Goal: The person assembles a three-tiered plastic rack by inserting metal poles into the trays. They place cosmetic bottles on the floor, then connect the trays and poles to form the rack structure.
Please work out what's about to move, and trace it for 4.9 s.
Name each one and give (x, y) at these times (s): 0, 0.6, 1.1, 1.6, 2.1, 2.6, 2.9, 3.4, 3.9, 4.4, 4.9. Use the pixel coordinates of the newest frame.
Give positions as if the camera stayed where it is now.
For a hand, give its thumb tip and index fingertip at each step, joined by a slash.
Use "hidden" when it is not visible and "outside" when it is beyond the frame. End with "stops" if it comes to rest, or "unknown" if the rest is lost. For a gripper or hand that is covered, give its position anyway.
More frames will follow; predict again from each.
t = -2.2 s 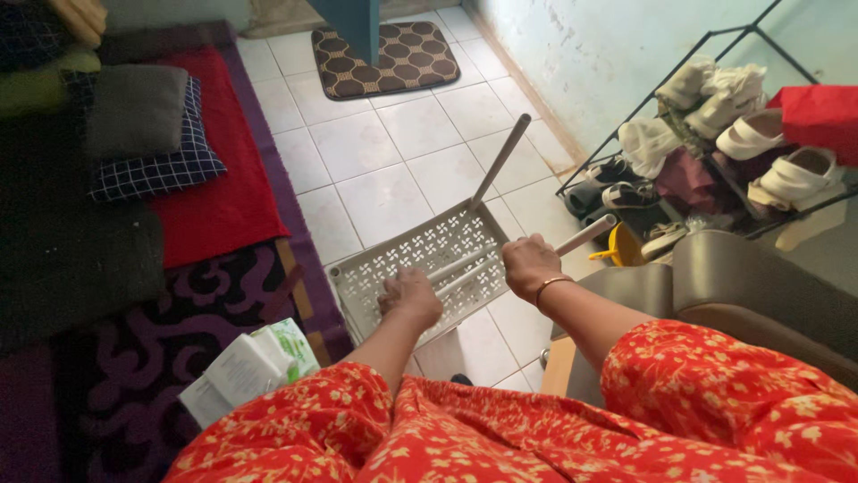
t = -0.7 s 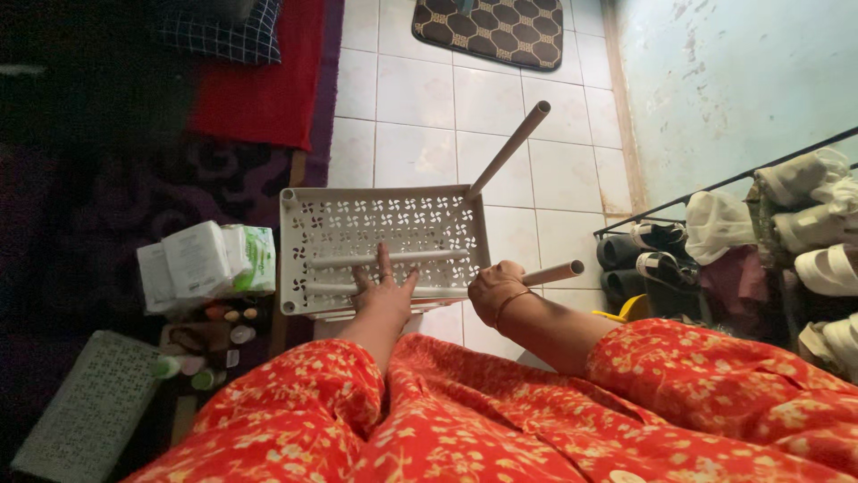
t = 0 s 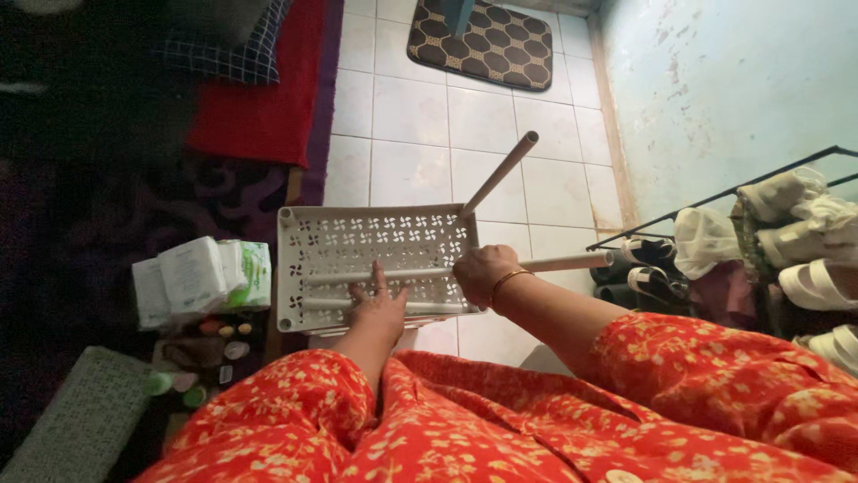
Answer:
white perforated plastic tray: (378, 266) (409, 275) (409, 275) (409, 275) (360, 267) (363, 251) (359, 247) (362, 255) (383, 256) (443, 233) (436, 225)
white rack pole: (534, 266) (436, 269) (446, 265) hidden hidden hidden hidden hidden hidden hidden hidden
white rack pole: (499, 176) (499, 176) (499, 176) (499, 176) (499, 176) (463, 186) (463, 177) (470, 177) (449, 182) (455, 227) (438, 233)
left hand: (391, 322)/(409, 289) (359, 307)/(354, 265) (333, 304)/(333, 262) (342, 296)/(346, 253) (406, 257)/(416, 229) (411, 258)/(415, 235) (415, 269)/(412, 237) (418, 265)/(416, 234) (403, 267)/(405, 248) (351, 269)/(347, 250) (353, 257)/(354, 262)
right hand: (479, 287)/(474, 286) (411, 261)/(389, 252) (411, 260)/(395, 256) (423, 254)/(413, 250) (461, 219)/(478, 206) (448, 184)/(458, 183) (457, 179)/(456, 172) (473, 175)/(464, 178) (447, 186)/(438, 155) (442, 224)/(420, 222) (421, 230)/(402, 219)

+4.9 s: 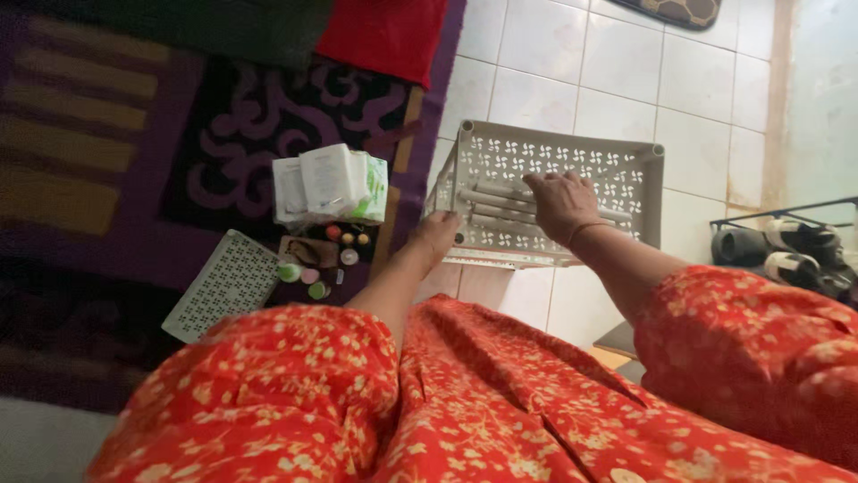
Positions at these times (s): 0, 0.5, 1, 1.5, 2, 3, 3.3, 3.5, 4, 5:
white perforated plastic tray: (556, 195) (553, 202) (551, 214) (532, 229) (520, 241) (518, 250) (516, 262) (515, 274) (515, 266) (512, 198)
white rack pole: (552, 203) (521, 216) stops
white tiered rack frame: (489, 262) (489, 262) (483, 304) (484, 305) (484, 314) (476, 324) (475, 334) (477, 344) (475, 338) (498, 334)
left hand: (458, 211)/(454, 216) (437, 209)/(452, 227) (456, 262)/(456, 249) (444, 255)/(442, 250) (453, 266)/(447, 265) (440, 269)/(435, 269) (441, 275)/(435, 259) (444, 292)/(431, 276) (440, 276)/(436, 274) (546, 329)/(533, 321)
right hand: (547, 198)/(525, 181) (458, 261)/(455, 232) (448, 280)/(446, 270) (436, 284)/(442, 277) (442, 309)/(441, 298) (431, 315)/(435, 307) (433, 318)/(430, 305) (430, 320)/(431, 308) (433, 323)/(432, 312) (633, 260)/(640, 238)

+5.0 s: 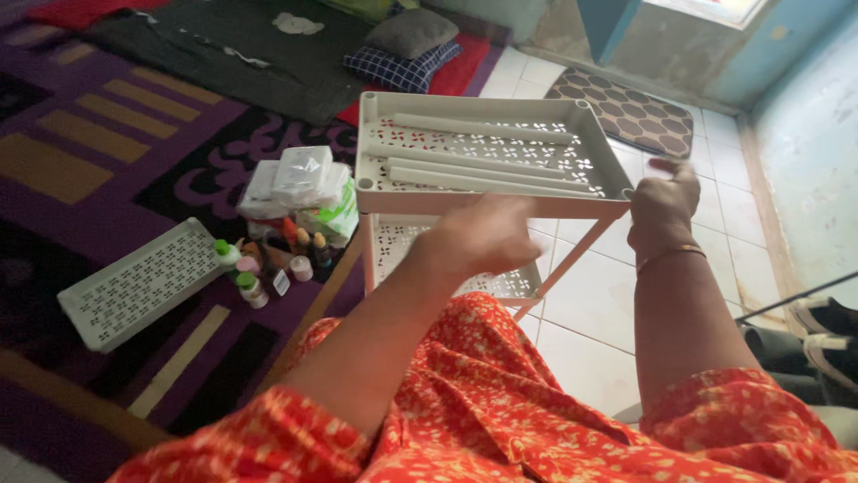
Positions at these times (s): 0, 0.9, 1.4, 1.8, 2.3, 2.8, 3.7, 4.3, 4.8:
white perforated plastic tray: (489, 154) (473, 152) (469, 156) (464, 156) (471, 152) (490, 117) (483, 114) (481, 113) (460, 123)
white rack pole: (576, 255) (572, 259) (571, 260) (570, 258) (571, 266) (543, 252) hidden hidden hidden
white tiered rack frame: (456, 266) (457, 240) (455, 240) (455, 239) (462, 245) (456, 219) (444, 217) stops
left hand: (527, 246)/(510, 248) (615, 224)/(627, 198) (626, 220)/(632, 204) (619, 214)/(628, 206) (619, 233)/(626, 223) (585, 208)/(601, 187) (576, 173)/(537, 203) (580, 219)/(575, 194) (561, 226)/(566, 214)
right hand: (649, 186)/(653, 156) (583, 219)/(577, 211) (587, 221)/(580, 228) (577, 223)/(569, 231) (577, 236)/(573, 238) (551, 223)/(548, 226) (540, 212)/(535, 204) (526, 238)/(533, 219) (532, 243)/(537, 241)

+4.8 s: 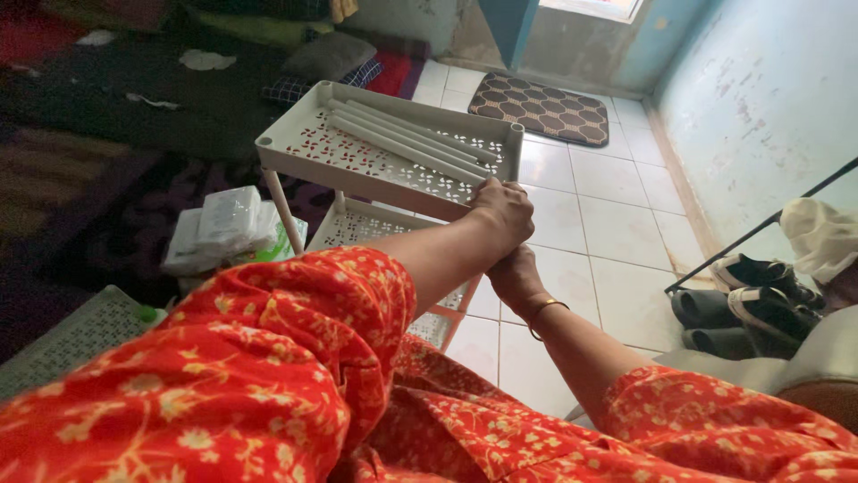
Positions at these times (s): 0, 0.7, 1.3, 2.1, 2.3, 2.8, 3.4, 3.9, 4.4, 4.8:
white perforated plastic tray: (391, 148) (403, 144) (409, 150) (415, 138) (413, 143) (388, 141) (388, 140) (386, 141) (397, 141) (399, 138)
white rack pole: hidden hidden hidden (495, 262) (492, 249) (479, 251) (477, 256) (474, 260) (474, 291) (423, 280)
left hand: (504, 234)/(508, 221) (507, 240)/(516, 228) (499, 250)/(515, 235) (513, 211)/(513, 189) (489, 245)/(487, 231) (506, 226)/(503, 204) (507, 222)/(506, 232) (502, 242)/(487, 200) (502, 242)/(501, 248) (421, 227)/(424, 240)
right hand: (482, 253)/(487, 249) (475, 245)/(482, 239) (480, 243)/(481, 246) (540, 197)/(512, 198) (525, 190)/(499, 191) (492, 169)/(479, 184) (490, 183)/(484, 194) (493, 176)/(487, 186) (499, 179)/(491, 186) (500, 173)/(488, 182)

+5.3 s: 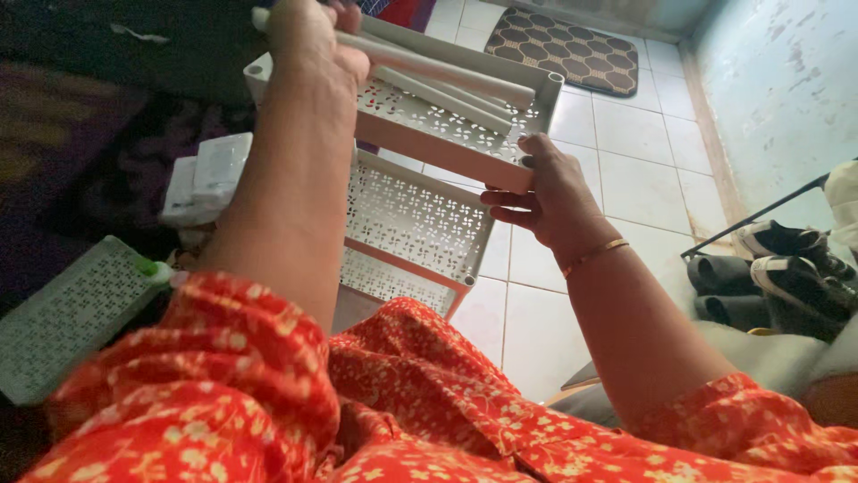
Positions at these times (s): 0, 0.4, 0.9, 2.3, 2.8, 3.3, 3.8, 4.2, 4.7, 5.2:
white perforated plastic tray: (409, 101) (406, 100) (390, 107) (388, 159) (406, 159) (404, 180) (421, 173) (464, 183) (454, 175) (455, 171)
white rack pole: (395, 59) (430, 93) (430, 93) (430, 93) (430, 93) (430, 93) hidden hidden hidden hidden
white tiered rack frame: (402, 225) (406, 225) (389, 228) (390, 274) (404, 273) (405, 279) (412, 269) (435, 286) (415, 283) (403, 278)
left hand: outside (326, 36)/(308, 31) (241, 74)/(269, 84) (313, 213)/(272, 193) (320, 211)/(312, 215) (274, 243)/(295, 225) (274, 221)/(317, 221) (318, 232)/(324, 219) (331, 149)/(329, 143) (320, 148)/(309, 143)
right hand: (526, 139)/(505, 157) (518, 147)/(503, 165) (516, 163)/(534, 144) (260, 227)/(229, 205) (257, 233)/(226, 206) (281, 262)/(227, 232) (241, 137)/(279, 97) (306, 152)/(316, 146) (277, 147)/(294, 140) (293, 150)/(303, 140)

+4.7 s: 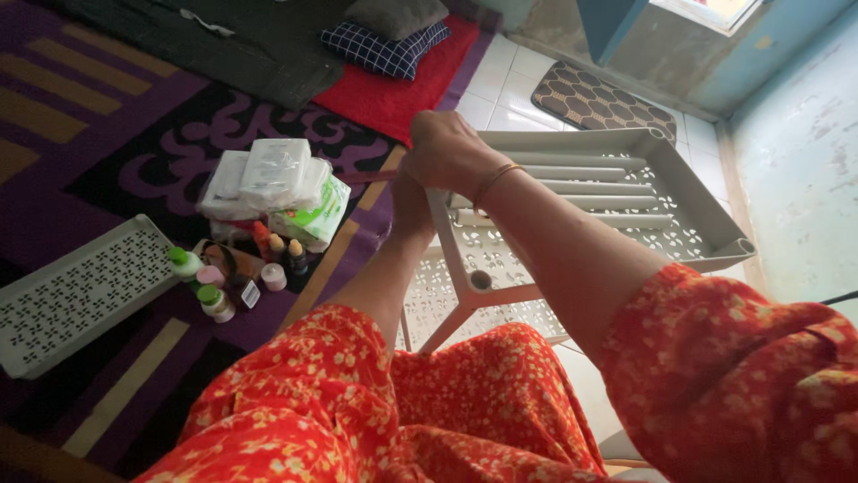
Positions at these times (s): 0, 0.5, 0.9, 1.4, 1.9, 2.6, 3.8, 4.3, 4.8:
white perforated plastic tray: (583, 212) (586, 211) (601, 239) (682, 296) outside outside (92, 370) (103, 364) (48, 361)
left hand: (442, 168)/(439, 161) (439, 165)/(425, 159) (470, 256)/(433, 196) (453, 217)/(434, 138) (223, 291)/(207, 194) outside (106, 392)/(119, 392) (131, 349)/(127, 355) (223, 217)/(219, 214)
right hand: (409, 159)/(423, 154) (422, 164)/(431, 156) (418, 160)/(431, 156) (610, 154)/(603, 150) (582, 157)/(589, 123) (241, 184)/(232, 182) (189, 295)/(189, 288) (204, 278)/(204, 273) (242, 255)/(233, 204)

